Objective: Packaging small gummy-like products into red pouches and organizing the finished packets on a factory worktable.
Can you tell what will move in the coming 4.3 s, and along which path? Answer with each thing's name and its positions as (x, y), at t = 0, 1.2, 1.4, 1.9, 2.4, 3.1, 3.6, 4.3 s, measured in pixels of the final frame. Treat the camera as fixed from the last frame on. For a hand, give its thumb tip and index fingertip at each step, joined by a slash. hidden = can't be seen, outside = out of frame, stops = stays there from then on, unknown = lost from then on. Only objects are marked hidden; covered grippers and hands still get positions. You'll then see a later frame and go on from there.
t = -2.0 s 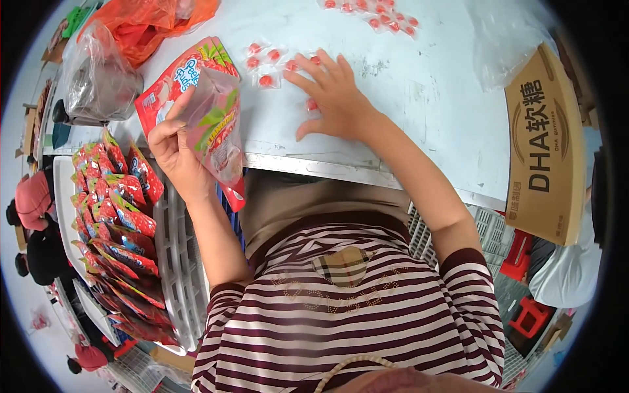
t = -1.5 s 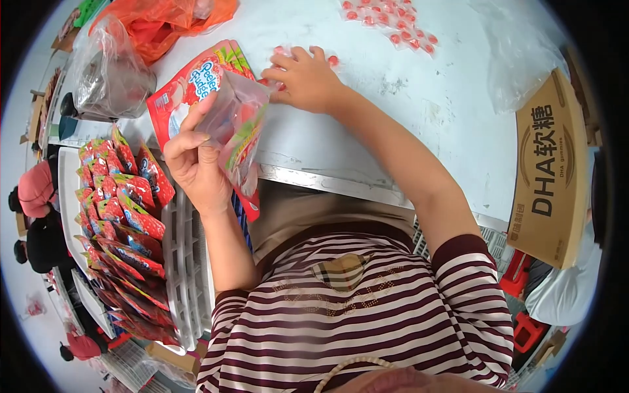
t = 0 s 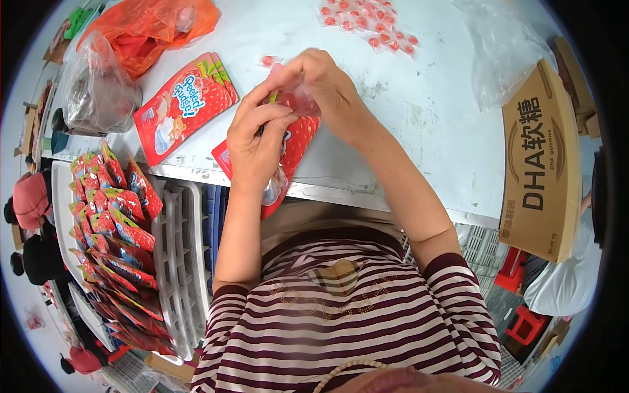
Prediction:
red strawberry candy pouch: (282, 147) (244, 147) (219, 146) (271, 163) (271, 183) (306, 261) (243, 212) (236, 245)
wrapped red gummy: (267, 61) (267, 61) (267, 61) (296, 67) hidden hidden hidden hidden
left hand: (288, 114)/(288, 109) (223, 181)/(209, 171) (200, 182)/(190, 177) (250, 170)/(265, 151) (265, 169)/(271, 163) (308, 250)/(303, 228) (244, 243)/(224, 212) (221, 257)/(206, 237)
right hand: (293, 75)/(287, 82) (342, 83)/(314, 66) (296, 76)/(301, 49) (292, 66)/(289, 66) (305, 199)/(289, 159) (333, 233)/(311, 220) (270, 260)/(237, 209) (253, 214)/(257, 206)

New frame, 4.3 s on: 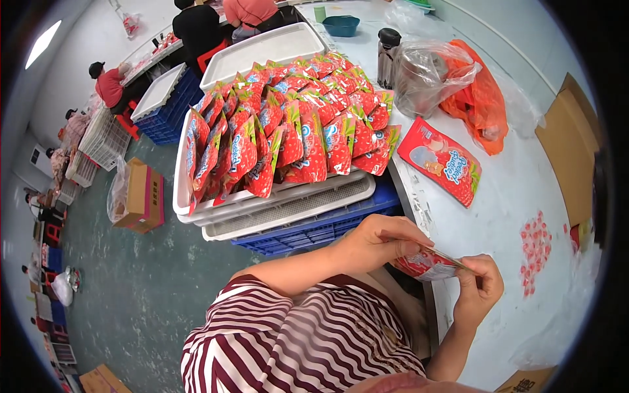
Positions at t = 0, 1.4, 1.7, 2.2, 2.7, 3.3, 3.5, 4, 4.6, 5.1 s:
red strawberry candy pouch: (428, 263) (383, 269) (390, 265) (383, 251) (142, 105) (194, 119) (191, 120) (239, 121) (239, 121) hidden
red strawberry candy pouch: (440, 160) (440, 160) (440, 160) (440, 160) (440, 160) (440, 160) (440, 160) (439, 177) (443, 215) (436, 207)
left hand: (411, 255)/(428, 240) (388, 272)/(402, 259) (385, 265)/(401, 254) (355, 251)/(370, 231) (142, 115)/(141, 110) (197, 120)/(203, 111) (172, 124)/(164, 115) (412, 208)/(429, 181) (442, 252)/(451, 234) (443, 249)/(436, 244)
right hand: (457, 265)/(462, 265) (421, 268)/(417, 264) (431, 270)/(434, 268) (428, 264)/(439, 247) (465, 226)/(464, 217) (471, 223)/(475, 214) (496, 222)/(505, 218) (454, 196)/(476, 188) (462, 248)/(458, 254) (440, 257)/(444, 259)

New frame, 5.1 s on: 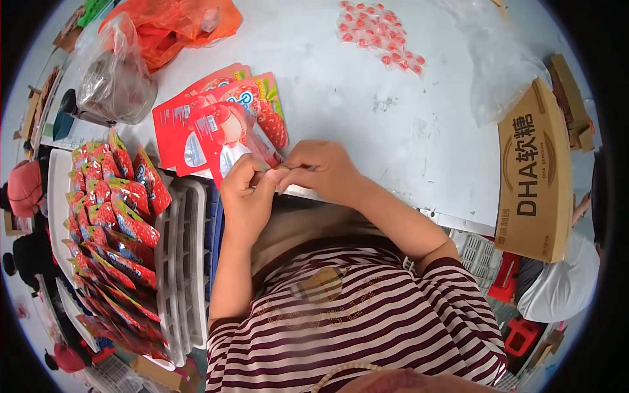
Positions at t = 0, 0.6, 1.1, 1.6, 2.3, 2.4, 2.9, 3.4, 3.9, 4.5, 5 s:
red strawberry candy pouch: (234, 142) (252, 134) stops
handful of wrapped red gummies: hidden hidden hidden hidden hidden hidden (397, 67) (400, 75) (373, 85) (376, 90) (390, 82)
handful of wrapped red gummies: hidden hidden (419, 58) (410, 61) (392, 78) (388, 97) stops
left hand: (279, 167)/(268, 173) (285, 164)/(299, 136) (289, 140)/(279, 142) (288, 139)/(279, 137) (290, 139)/(280, 135) (291, 140)/(281, 136) (292, 141)/(281, 137) (292, 141)/(280, 135) (292, 141)/(281, 137) (292, 142)/(281, 137) (294, 146)/(283, 140)
right hand: (287, 175)/(292, 171) (319, 147)/(315, 137) (401, 68)/(415, 56) (394, 79)/(406, 62) (373, 87)/(374, 72) (376, 73)/(380, 58) (391, 73)/(397, 57) (399, 85)/(401, 62) (368, 87)/(363, 70) (371, 70)/(370, 62) (396, 58)/(397, 51)

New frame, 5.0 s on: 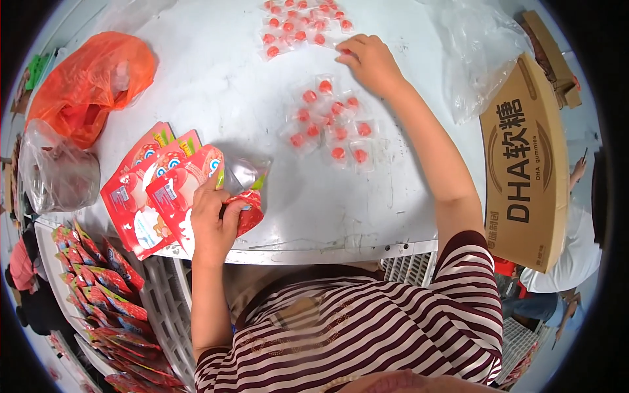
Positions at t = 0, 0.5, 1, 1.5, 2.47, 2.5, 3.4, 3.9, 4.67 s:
red strawberry candy pouch: (199, 193) (199, 192) (198, 192) (198, 192) (206, 182) (207, 180) (228, 178) (246, 202) (258, 218)
handful of wrapped red gummies: (332, 100) (332, 100) (332, 100) (332, 100) (343, 120) (344, 120) (369, 99) (277, 136) hidden
left hand: (241, 203)/(226, 201) (241, 205)/(225, 203) (241, 204)/(225, 202) (241, 204)/(225, 202) (237, 189)/(232, 176) (233, 192)/(227, 180) (257, 191)/(242, 186) (267, 181)/(261, 177) (250, 199)/(254, 197)
right hand: (342, 57)/(342, 47) (338, 25)/(339, 10) (350, 50)/(351, 40) (321, 48)/(320, 31) (323, 148)/(320, 113) (318, 147)/(317, 115) (342, 78)/(350, 71) (254, 123)/(259, 115) (268, 239)/(258, 207)

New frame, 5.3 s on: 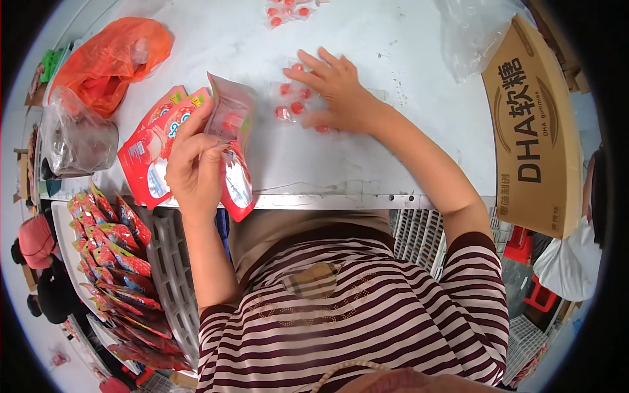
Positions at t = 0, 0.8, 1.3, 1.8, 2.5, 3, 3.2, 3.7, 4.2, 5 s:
red strawberry candy pouch: (231, 142) (267, 147) (278, 146) (283, 153) (287, 160) (232, 131) (220, 145) (241, 155) (246, 240) (203, 264)
handful of wrapped red gummies: (300, 98) (328, 68) (287, 104) (289, 91) hidden hidden hidden hidden hidden hidden
wrapped red gummy: hidden (324, 134) (324, 134) hidden hidden (335, 136) (322, 97) hidden hidden hidden
wrapped red gummy: hidden hidden hidden hidden hidden (268, 122) (268, 122) (303, 88) hidden hidden
left hand: (220, 139)/(219, 139) (266, 146)/(279, 139) (278, 128)/(284, 123) (282, 144)/(291, 136) (274, 148)/(287, 142) (229, 163)/(233, 149) (211, 185)/(209, 176) (232, 198)/(236, 181) (244, 246)/(230, 245) (214, 275)/(186, 259)
right hand: (306, 121)/(289, 74) (307, 32)/(314, 48) (277, 74)/(270, 92) (278, 91)/(277, 94) (320, 151)/(299, 136) (338, 138)/(329, 127) (312, 113)/(310, 101) (307, 93)/(302, 87) (293, 247)/(264, 211) (209, 238)/(178, 242)

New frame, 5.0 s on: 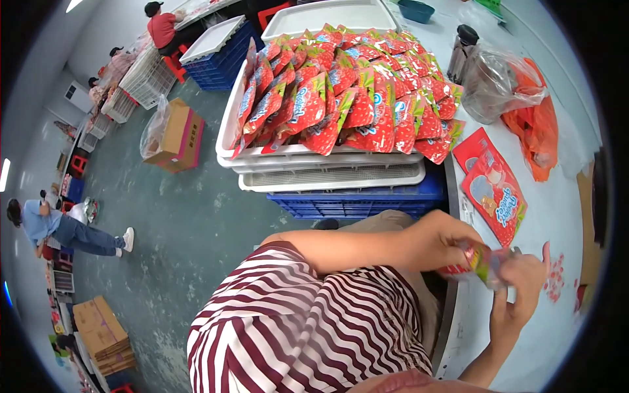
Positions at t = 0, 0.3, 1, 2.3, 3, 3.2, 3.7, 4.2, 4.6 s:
red strawberry candy pouch: (477, 263) (482, 256) (468, 266) (444, 266) (444, 270) (310, 106) (241, 89) (237, 83) (229, 79)
left hand: (463, 268)/(483, 250) (461, 262)/(477, 245) (452, 263)/(469, 250) (438, 273)/(452, 268) (430, 253)/(439, 247) (262, 105)/(265, 96) (237, 113)/(233, 105) (258, 77)/(253, 60) (224, 97)/(219, 89)
right hand: (502, 279)/(509, 261) (496, 273)/(503, 264) (490, 283)/(494, 282) (457, 286)/(459, 285) (468, 298)/(471, 297) (501, 271)/(501, 267) (490, 264)/(494, 255) (484, 264)/(488, 259) (498, 210)/(519, 201)

